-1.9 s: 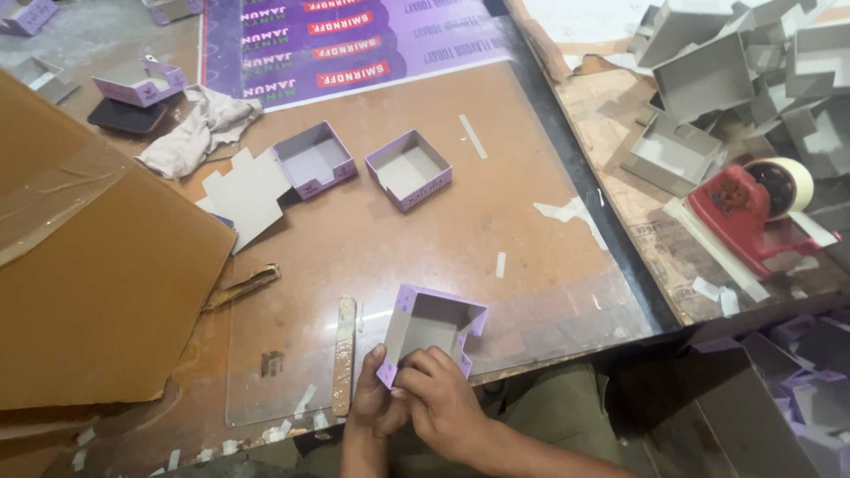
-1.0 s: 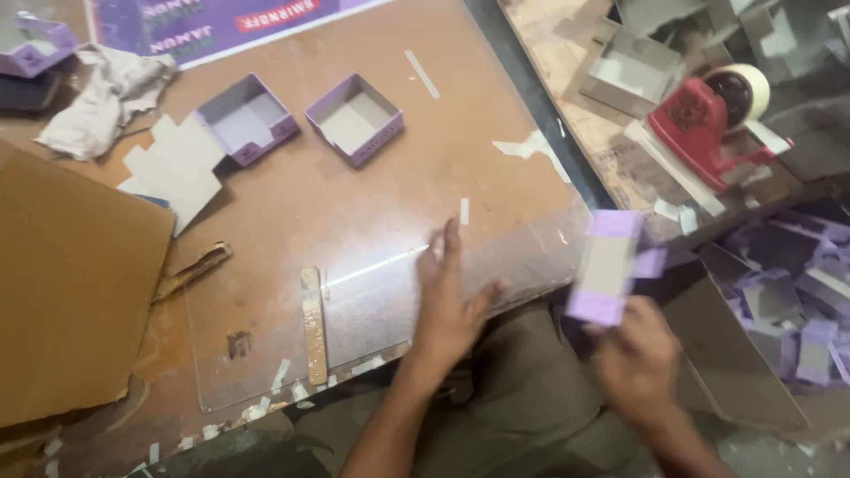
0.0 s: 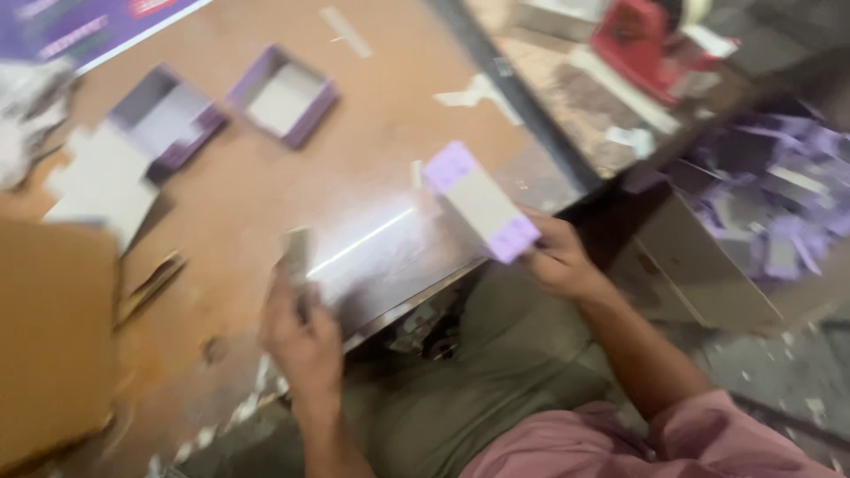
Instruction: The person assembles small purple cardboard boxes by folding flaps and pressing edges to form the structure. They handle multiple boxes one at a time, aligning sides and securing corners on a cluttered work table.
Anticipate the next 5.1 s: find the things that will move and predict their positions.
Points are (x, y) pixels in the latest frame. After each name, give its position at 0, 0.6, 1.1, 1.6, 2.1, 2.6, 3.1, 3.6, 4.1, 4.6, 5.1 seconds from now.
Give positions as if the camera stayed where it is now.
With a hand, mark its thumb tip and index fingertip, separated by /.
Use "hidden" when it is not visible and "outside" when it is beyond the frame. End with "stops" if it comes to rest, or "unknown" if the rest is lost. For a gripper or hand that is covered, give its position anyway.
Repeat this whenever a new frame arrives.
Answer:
small purple cardboard box: (481, 202) (342, 239) (362, 230) (370, 230) (371, 216) (363, 228) (359, 227) (351, 219) (348, 227) (330, 220) (327, 211)
flat wooden creasing stick: (297, 276) (350, 260) (296, 274) (285, 265) (307, 256) (320, 266) (333, 270) (345, 281) (333, 272) (333, 275) (315, 274)
left hand: (310, 294)/(283, 262) (349, 280)/(349, 238) (296, 283)/(300, 250) (286, 289)/(295, 253) (296, 289)/(314, 243) (300, 265)/(313, 226) (326, 294)/(332, 249) (335, 307)/(342, 254) (332, 298)/(322, 247) (336, 295)/(325, 250) (326, 287)/(310, 246)
right hand: (521, 244)/(502, 219) (384, 262)/(372, 262) (394, 274)/(386, 274) (409, 236)/(395, 198) (392, 208)/(370, 189) (319, 215)/(318, 204) (298, 213)/(310, 210) (349, 223)/(350, 209) (379, 275)/(380, 263) (383, 246)/(361, 236) (381, 242)/(364, 234)

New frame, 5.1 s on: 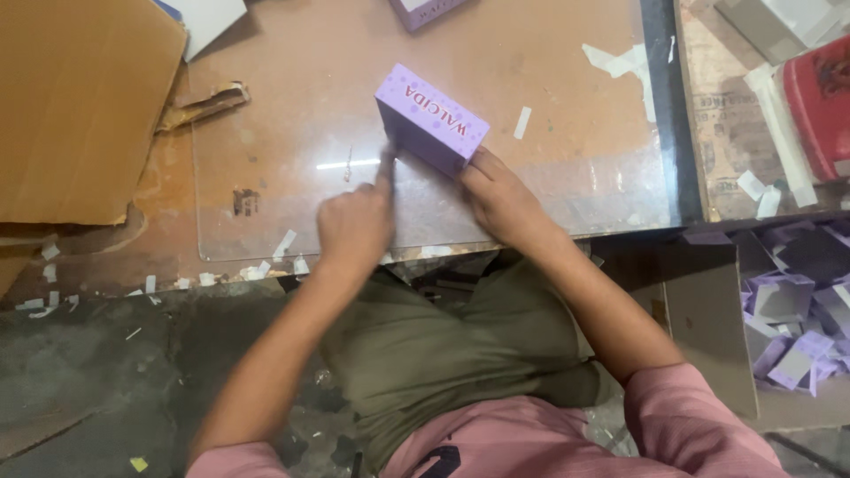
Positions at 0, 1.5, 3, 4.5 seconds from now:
small purple cardboard box: (430, 122) outside hidden hidden
small purple cardboard box: (428, 11) (428, 11) (450, 57) (501, 93)
flat wooden creasing stick: (385, 183) (361, 129) (379, 129) (425, 152)
left hand: (385, 200)/(388, 150) (374, 143)/(355, 106) (369, 149)/(371, 122) (416, 184)/(428, 138)
right hand: (468, 184)/(457, 167) (847, 339)/outside (481, 100)/(508, 16) (478, 63)/(466, 27)

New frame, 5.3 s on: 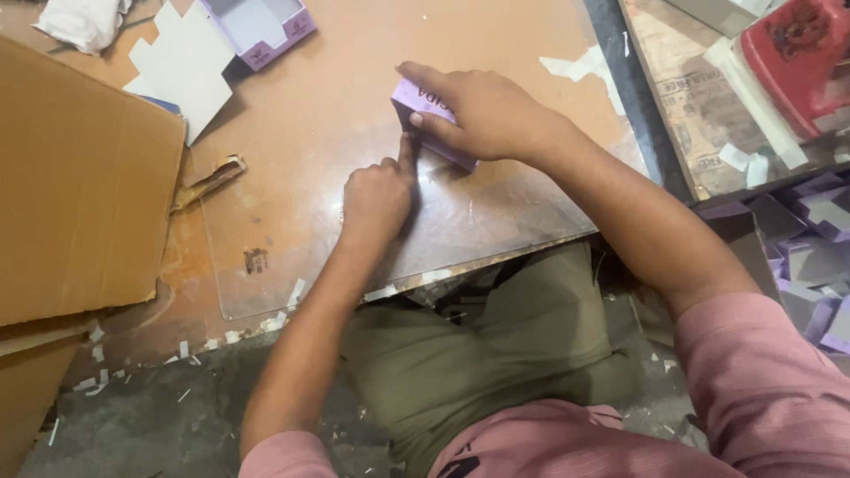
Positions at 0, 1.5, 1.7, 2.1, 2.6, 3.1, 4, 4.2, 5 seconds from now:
small purple cardboard box: (433, 122) (421, 112) (422, 107) (429, 86) (431, 159) (430, 172) (430, 163) (425, 155) (412, 145)
flat wooden creasing stick: (405, 166) (399, 184) (362, 199) (344, 213) (339, 210) (383, 142) (386, 140) (447, 190) (392, 153)
left hand: (401, 176)/(404, 134) (387, 207)/(390, 165) (371, 211)/(354, 176) (351, 223)/(333, 194) (342, 235)/(327, 186) (362, 178)/(386, 113) (400, 177)/(407, 115) (421, 201)/(439, 143) (390, 179)/(398, 133)
right hand: (420, 125)/(404, 66) (415, 120)/(421, 71) (430, 197)/(415, 180) (480, 132)/(474, 122) (473, 193)/(455, 187) (471, 165)/(460, 178) (473, 163)/(450, 164) (475, 162)/(452, 163) (459, 184)/(450, 176)

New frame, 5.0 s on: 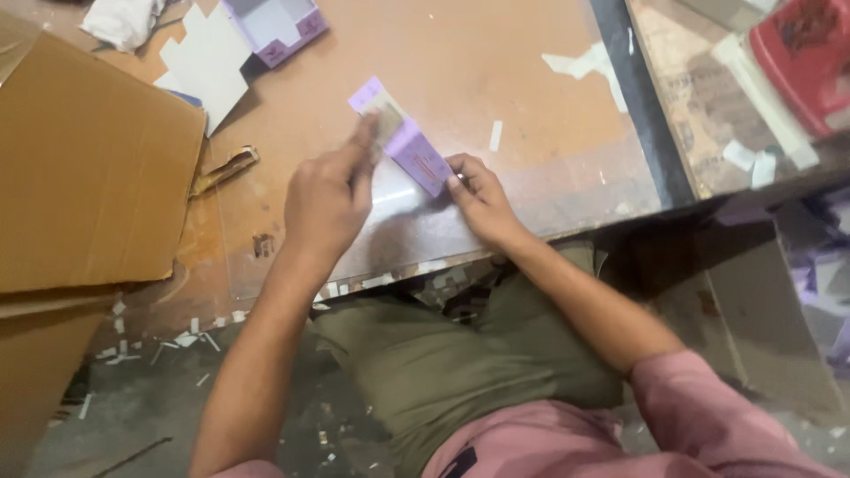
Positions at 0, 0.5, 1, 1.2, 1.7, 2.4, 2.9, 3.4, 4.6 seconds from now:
small purple cardboard box: (401, 137) (414, 127) (419, 151) (421, 154) (411, 141) (424, 156) (423, 148) (426, 167) (426, 141)
flat wooden creasing stick: (372, 141) (399, 149) (372, 112) (377, 116) (368, 149) (397, 144) (411, 162) (348, 113) (442, 190)
left hand: (370, 166)/(377, 122) (392, 169)/(408, 119) (368, 123)/(382, 86) (372, 128)/(382, 92) (374, 166)/(376, 139) (400, 171)/(413, 123) (404, 163)/(414, 127) (351, 118)/(352, 81) (412, 195)/(433, 162)
right hand: (445, 176)/(438, 168) (441, 167)/(430, 160) (446, 170)/(433, 167) (447, 169)/(433, 165) (446, 196)/(434, 182) (446, 186)/(435, 181) (449, 187)/(437, 188) (443, 200)/(432, 194) (451, 191)/(442, 189)

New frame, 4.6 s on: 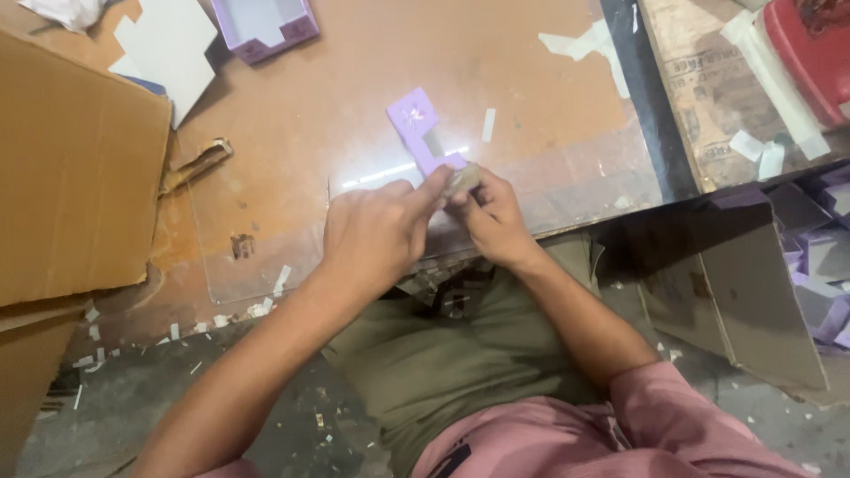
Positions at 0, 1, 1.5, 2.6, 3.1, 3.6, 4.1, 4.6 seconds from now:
small purple cardboard box: (426, 137) (423, 144) (419, 149) (413, 154) (419, 156) (410, 170) (412, 160) (389, 155)
flat wooden creasing stick: (446, 194) (403, 137) (377, 110) (332, 142) (388, 190) (364, 149) (384, 155) (339, 156)
left hand: (414, 200)/(437, 164) (390, 157)/(406, 116) (369, 125)/(373, 91) (341, 154)/(343, 119) (382, 197)/(385, 162) (360, 173)/(375, 131) (387, 166)/(405, 123) (344, 173)/(342, 143)
right hand: (454, 191)/(444, 187) (446, 186)/(431, 171) (439, 188)/(424, 170) (442, 186)/(424, 174) (432, 214)/(423, 174) (429, 206)/(417, 178) (437, 196)/(425, 179) (424, 216)/(417, 204)

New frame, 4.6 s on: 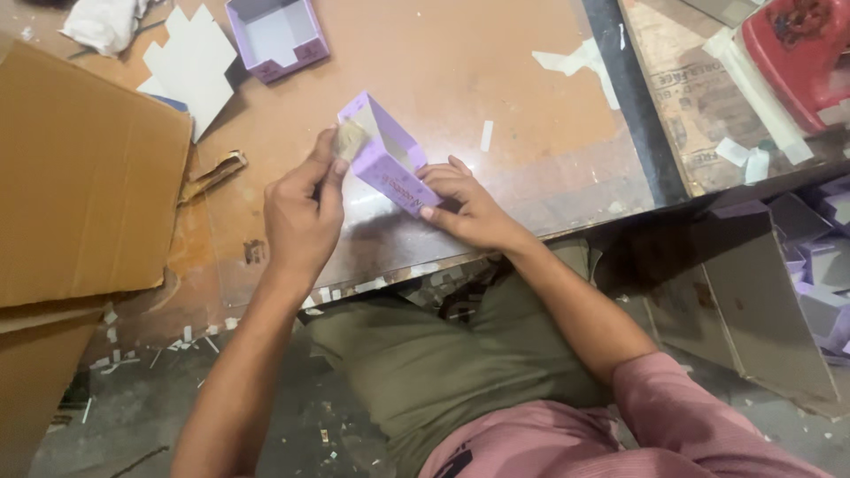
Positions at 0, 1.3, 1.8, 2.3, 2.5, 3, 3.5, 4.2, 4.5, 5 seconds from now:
small purple cardboard box: (388, 154) (439, 156) (476, 130) (475, 135) (465, 136) (464, 145) (463, 148) (711, 298) outside hidden
flat wooden creasing stick: (339, 154) (380, 150) (402, 84) (397, 162) (399, 162) (442, 182) (447, 143) (358, 145) (326, 156) (331, 168)
left hand: (344, 170)/(341, 142) (380, 155)/(383, 130) (431, 93)/(439, 88) (404, 160)/(416, 147) (404, 180)/(406, 157) (451, 198)/(469, 176) (473, 143)/(489, 137) (412, 128)/(386, 108) (351, 138)/(341, 139) (349, 146)/(354, 139)
right hand: (422, 213)/(416, 202) (499, 140)/(476, 130) (476, 192)/(523, 88) (476, 185)/(519, 103) (461, 183)/(510, 105) (467, 200)/(514, 103) (477, 202)/(515, 107) (686, 352)/(784, 302) outside (611, 274)/(630, 262)

